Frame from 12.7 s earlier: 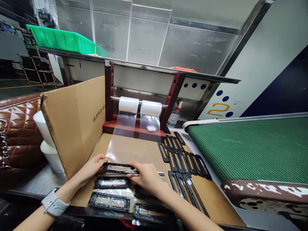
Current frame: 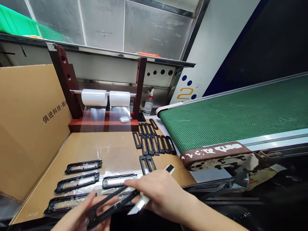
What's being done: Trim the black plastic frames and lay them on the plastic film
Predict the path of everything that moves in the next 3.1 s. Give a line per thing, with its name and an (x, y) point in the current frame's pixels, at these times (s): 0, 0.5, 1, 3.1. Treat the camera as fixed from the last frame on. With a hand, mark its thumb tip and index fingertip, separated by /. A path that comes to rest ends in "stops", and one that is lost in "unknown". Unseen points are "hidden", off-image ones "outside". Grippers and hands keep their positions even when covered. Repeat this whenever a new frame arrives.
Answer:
white utility knife: (150, 192) (155, 179) (143, 166) (185, 196)
black plastic frame: (113, 205) (122, 177) (120, 168) (124, 165)
black plastic frame: (152, 165) (152, 165) hidden (144, 178)
left hand: (92, 181)/(111, 187) (105, 146)/(107, 147) (115, 152)/(112, 155) (113, 187)/(118, 162)
right hand: (133, 198)/(126, 182) (140, 183)/(134, 165) (130, 171)/(127, 161) (163, 185)/(161, 168)

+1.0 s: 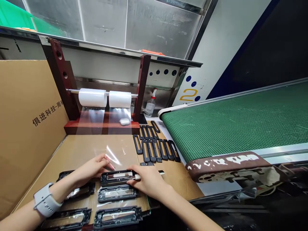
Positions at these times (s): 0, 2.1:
white utility knife: (144, 176) (200, 229)
left hand: (113, 159)/(110, 162) (110, 205)/(117, 176)
right hand: (129, 182)/(127, 170) (172, 211)/(168, 187)

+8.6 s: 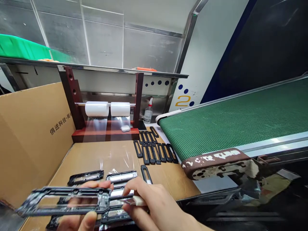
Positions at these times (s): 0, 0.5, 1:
white utility knife: (138, 201) (153, 217) (151, 189)
right hand: (126, 204)/(126, 198) (128, 229)/(129, 222) (139, 184)/(134, 177)

